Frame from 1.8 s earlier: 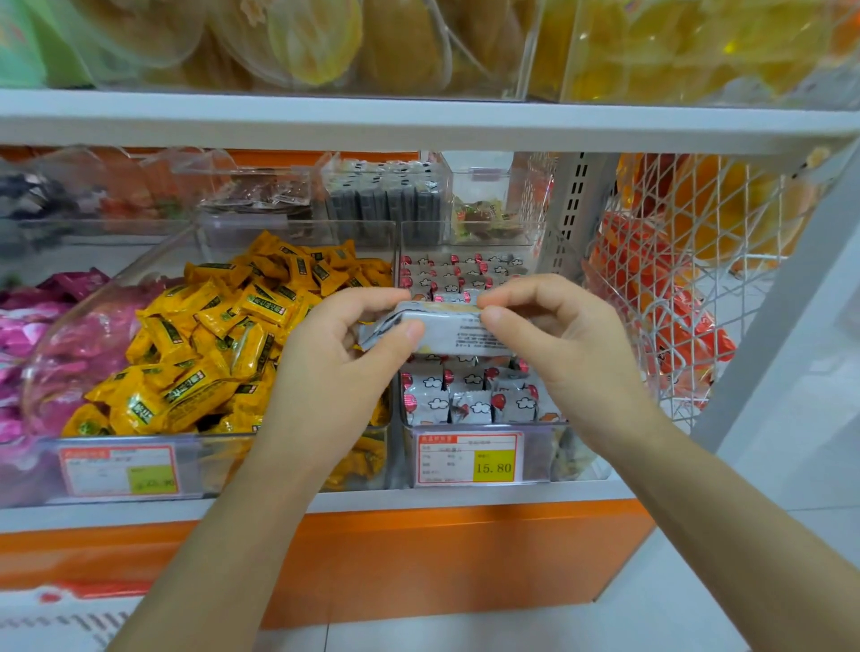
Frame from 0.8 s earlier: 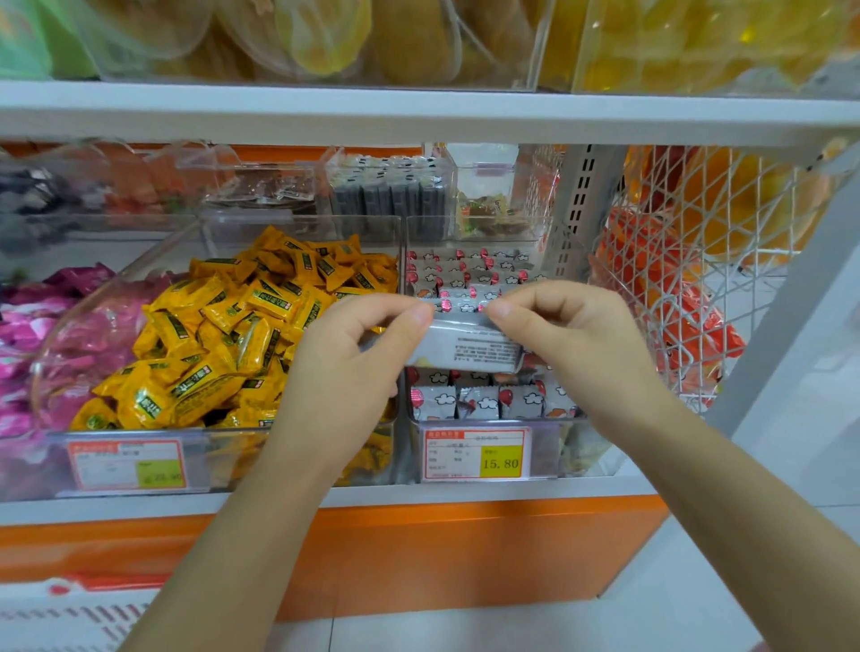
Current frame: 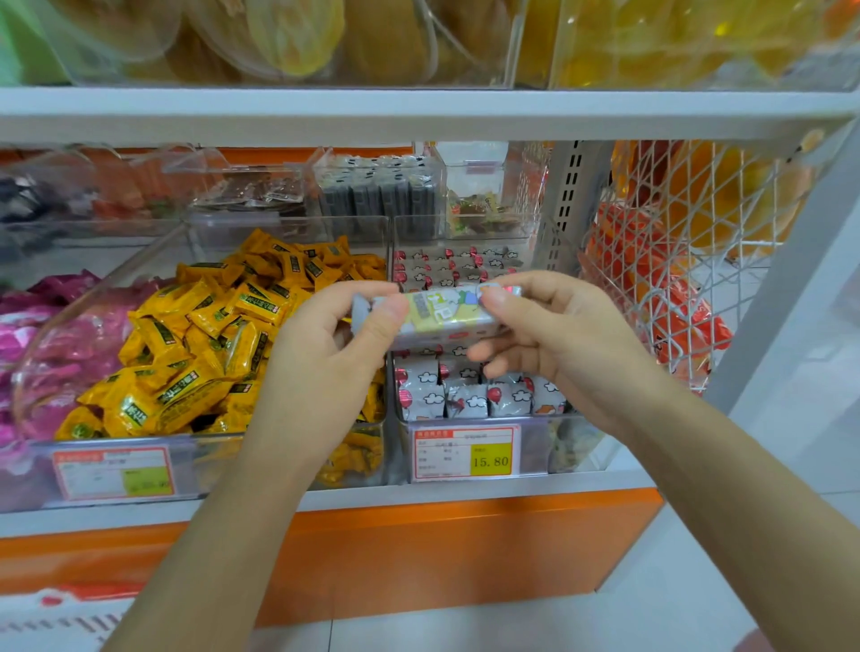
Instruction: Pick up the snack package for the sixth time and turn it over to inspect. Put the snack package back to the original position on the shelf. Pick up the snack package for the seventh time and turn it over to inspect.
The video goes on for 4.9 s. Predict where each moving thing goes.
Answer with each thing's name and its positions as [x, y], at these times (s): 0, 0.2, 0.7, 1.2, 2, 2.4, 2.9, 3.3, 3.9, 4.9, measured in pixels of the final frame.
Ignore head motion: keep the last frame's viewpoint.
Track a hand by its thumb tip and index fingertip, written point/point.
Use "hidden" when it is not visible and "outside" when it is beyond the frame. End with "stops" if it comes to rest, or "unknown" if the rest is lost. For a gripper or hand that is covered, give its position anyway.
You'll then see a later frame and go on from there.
silver cartoon snack package: [437, 315] [451, 322] [457, 321] [474, 250] hidden hidden hidden hidden hidden hidden
silver cartoon snack package: hidden hidden hidden hidden hidden [418, 262] [470, 280] [449, 300] [443, 301] [466, 332]
left hand: [401, 294]/[411, 280] [418, 315]/[421, 282] [415, 301]/[422, 297] [429, 319]/[398, 265] [416, 318]/[397, 259] [415, 318]/[398, 260] [399, 307]/[386, 272] [370, 284]/[392, 299] [356, 301]/[372, 325] [430, 328]/[441, 280]
right hand: [487, 296]/[469, 297] [508, 272]/[478, 316] [495, 273]/[481, 311] [492, 234]/[512, 210] [426, 251]/[410, 257] [403, 242]/[406, 252] [530, 250]/[524, 260] [512, 301]/[509, 297] [512, 317]/[515, 294] [510, 303]/[506, 307]

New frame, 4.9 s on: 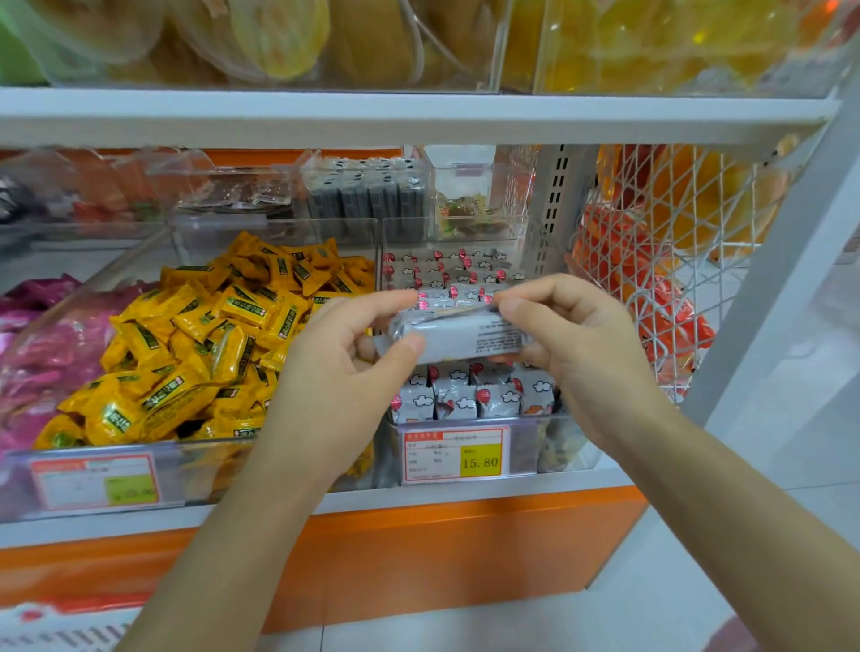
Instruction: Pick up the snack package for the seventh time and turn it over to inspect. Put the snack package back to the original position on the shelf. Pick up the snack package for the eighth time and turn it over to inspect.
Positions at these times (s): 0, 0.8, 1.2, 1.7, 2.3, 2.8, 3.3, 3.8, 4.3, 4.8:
silver cartoon snack package: [454, 333] [444, 348] [450, 345] [439, 312] [450, 236] [480, 227] [480, 233] [421, 253] hidden hidden
left hand: [418, 330]/[429, 282] [398, 306]/[405, 335] [401, 306]/[415, 318] [419, 322]/[404, 276] [417, 314]/[383, 262] [467, 297]/[436, 251] [465, 298]/[424, 269] [465, 308]/[426, 299] [430, 309]/[381, 244] [429, 310]/[380, 246]
right hand: [497, 305]/[493, 308] [476, 317]/[482, 344] [491, 309]/[483, 334] [469, 335]/[466, 269] [454, 233]/[467, 213] [484, 221]/[505, 204] [482, 224]/[507, 212] [413, 258]/[418, 231] [410, 233]/[396, 242] [421, 188]/[420, 198]

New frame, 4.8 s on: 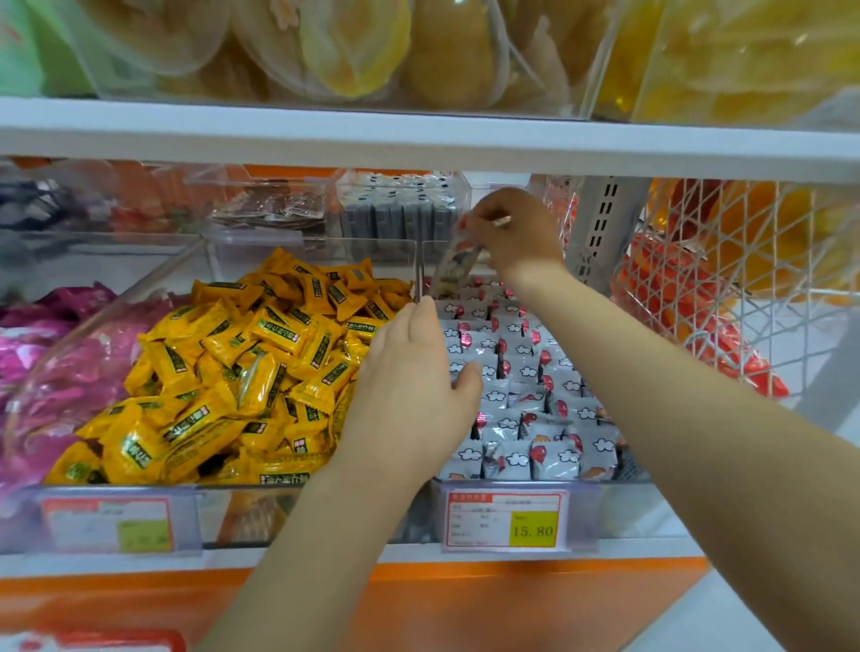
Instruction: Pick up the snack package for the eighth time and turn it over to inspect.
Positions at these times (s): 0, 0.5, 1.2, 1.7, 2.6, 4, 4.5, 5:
silver cartoon snack package: [457, 263] [527, 335] [498, 342] [519, 358] [552, 385] [516, 344] [519, 281] [449, 287]
left hand: [475, 348]/[425, 275] [457, 338]/[440, 303] [397, 297]/[434, 351] [453, 335]/[476, 312] [484, 361]/[519, 351] [488, 352]/[447, 276] [468, 339]/[425, 281] [457, 342]/[427, 289]
right hand: [468, 213]/[466, 224] [603, 303]/[601, 325] [591, 355]/[561, 345] [595, 331]/[574, 321] [582, 340]/[600, 374] [561, 363]/[543, 312] [540, 270]/[554, 259] [434, 274]/[442, 264]

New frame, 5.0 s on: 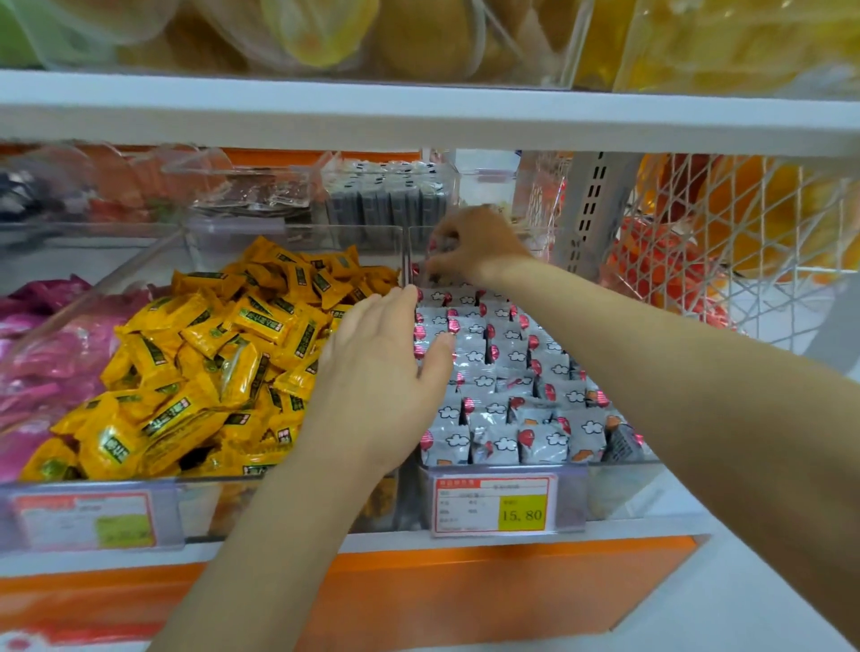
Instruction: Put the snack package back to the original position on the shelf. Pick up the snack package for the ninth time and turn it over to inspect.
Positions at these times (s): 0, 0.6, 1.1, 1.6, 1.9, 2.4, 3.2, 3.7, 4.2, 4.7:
silver cartoon snack package: hidden hidden [464, 214] [496, 311] [483, 310] [490, 324] [513, 351] [512, 366] [512, 321] [487, 231]
left hand: [443, 327]/[412, 273] [439, 326]/[413, 268] [446, 319]/[415, 261] [418, 302]/[433, 328] [383, 278]/[415, 313] [390, 295]/[418, 346] [475, 336]/[482, 303] [461, 341]/[469, 365] [491, 331]/[500, 303] [470, 335]/[421, 260]
right hand: [420, 260]/[429, 249] [428, 246]/[431, 247] [490, 180]/[498, 196] [566, 307]/[565, 309] [569, 327]/[568, 326] [569, 335]/[554, 297] [555, 319]/[553, 320] [546, 323]/[546, 339] [542, 321]/[539, 275] [487, 227]/[500, 209]

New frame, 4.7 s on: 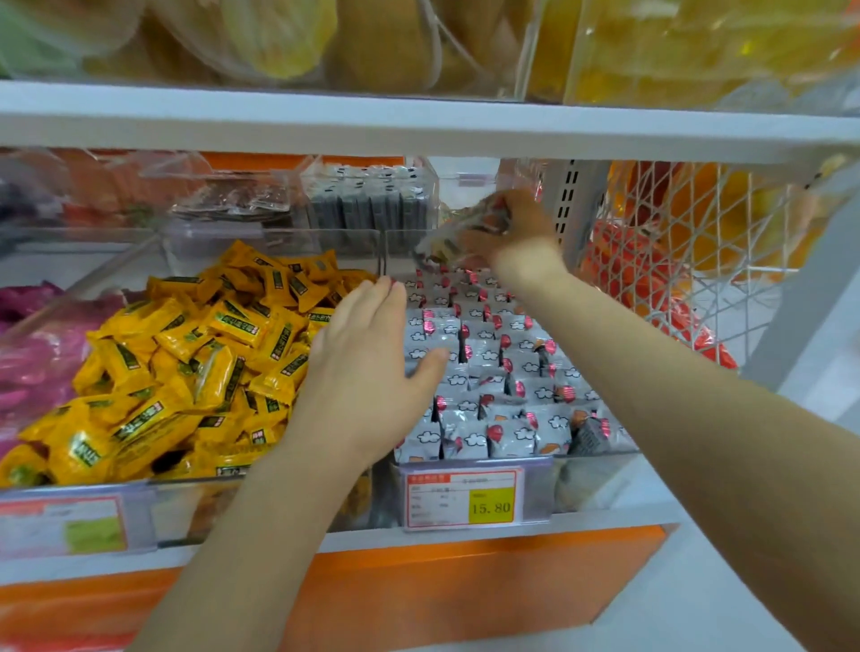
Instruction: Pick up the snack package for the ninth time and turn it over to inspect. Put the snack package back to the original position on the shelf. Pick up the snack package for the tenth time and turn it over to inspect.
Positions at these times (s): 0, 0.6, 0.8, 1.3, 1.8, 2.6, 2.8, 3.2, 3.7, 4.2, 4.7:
silver cartoon snack package: [461, 234] [404, 267] hidden hidden hidden hidden hidden hidden hidden hidden hidden
silver cartoon snack package: [465, 441] [465, 441] [465, 441] [465, 441] [465, 441] [466, 437] [491, 405] [526, 352] [505, 363] [501, 358] [511, 360]
left hand: [443, 335]/[395, 263] [436, 340]/[405, 266] [435, 342]/[404, 271] [431, 345]/[406, 274] [423, 338]/[410, 286] [432, 384]/[421, 341] [429, 380]/[422, 337] [441, 353]/[461, 350] [419, 315]/[424, 368] [387, 318]/[421, 289] [420, 334]/[454, 303]
right hand: [461, 231]/[473, 212] [404, 245]/[403, 251] [416, 245]/[402, 253] [408, 225]/[404, 236] [465, 260]/[443, 259] [461, 400]/[464, 412] [510, 338]/[508, 354] [595, 314]/[592, 324] [575, 324]/[581, 361] [578, 331]/[587, 368] [567, 348]/[574, 353]

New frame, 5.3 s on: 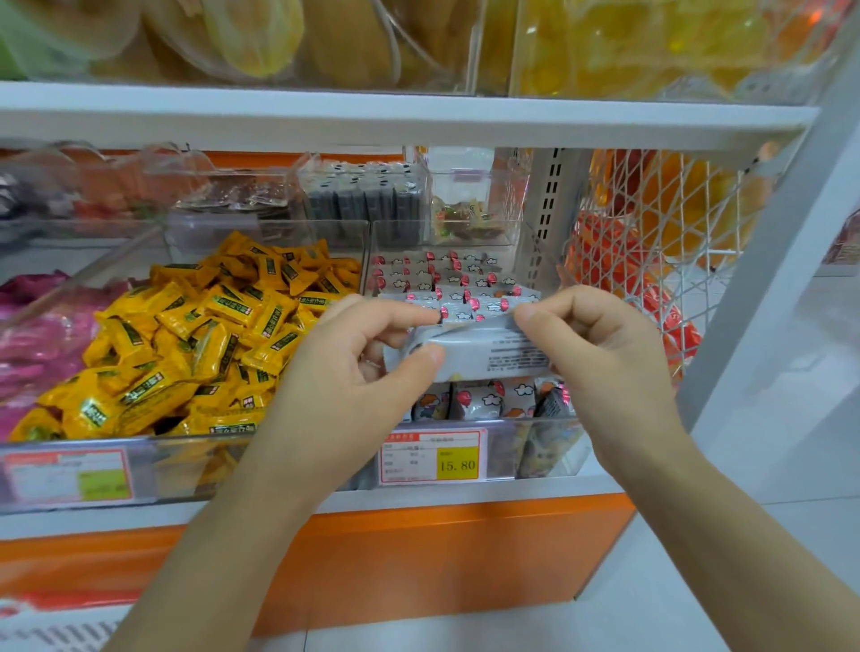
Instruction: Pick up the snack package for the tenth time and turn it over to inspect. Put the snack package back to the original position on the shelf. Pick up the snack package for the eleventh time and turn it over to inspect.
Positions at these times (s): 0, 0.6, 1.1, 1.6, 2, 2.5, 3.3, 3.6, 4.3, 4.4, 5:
silver cartoon snack package: [473, 350] [468, 341] [504, 326] [445, 382] [429, 400] stops
silver cartoon snack package: hidden hidden hidden hidden [432, 371] [471, 323] [440, 322] [441, 315] [455, 307] [455, 303] [464, 319]
left hand: [442, 344]/[452, 310] [450, 347]/[447, 311] [421, 352]/[410, 280] [399, 357]/[410, 327] [395, 354]/[410, 327] [406, 331]/[400, 299] [358, 280]/[368, 343] [352, 272]/[375, 331] [367, 292]/[382, 246] [365, 294]/[378, 251] [386, 321]/[407, 283]
right hand: [512, 308]/[518, 338] [512, 306]/[507, 343] [532, 296]/[535, 288] [424, 387]/[449, 352] [454, 331]/[433, 328] [521, 263]/[514, 282] [506, 319]/[496, 325] [517, 334]/[493, 304] [534, 308]/[527, 284] [537, 311]/[526, 281] [543, 288]/[533, 300]

